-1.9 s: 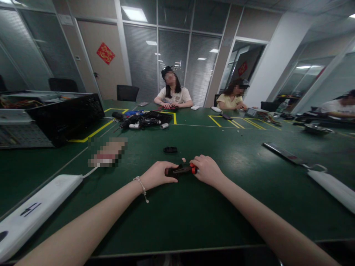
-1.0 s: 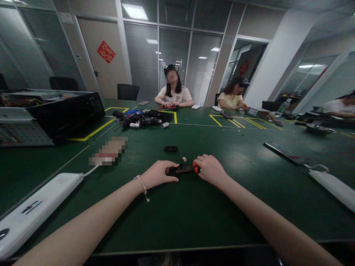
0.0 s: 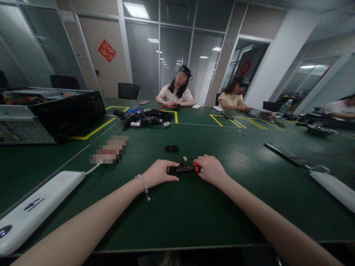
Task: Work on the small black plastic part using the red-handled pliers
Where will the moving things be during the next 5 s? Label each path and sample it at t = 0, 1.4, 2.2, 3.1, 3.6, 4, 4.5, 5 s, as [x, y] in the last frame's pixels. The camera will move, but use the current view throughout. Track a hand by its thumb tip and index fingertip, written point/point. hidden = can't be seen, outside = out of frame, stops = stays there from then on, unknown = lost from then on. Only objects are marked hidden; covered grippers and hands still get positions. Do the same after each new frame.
black plastic part: [176, 170] [177, 170] [177, 170] [177, 170] [178, 170] [175, 164] [151, 151] [150, 152]
red-handled pliers: [196, 168] [202, 159] [205, 160] [205, 154] [204, 156] stops
left hand: [179, 181]/[180, 164] [179, 180]/[181, 164] [178, 179]/[181, 165] [178, 180]/[182, 165] [178, 179]/[181, 165] [177, 172]/[177, 158] [156, 152]/[150, 144] [156, 155]/[150, 144]
right hand: [199, 170]/[195, 165] [198, 161]/[197, 159] [208, 163]/[207, 160] [202, 158]/[203, 152] [199, 159]/[202, 149] [204, 155]/[202, 151] [203, 160]/[200, 152] [202, 160]/[200, 152]

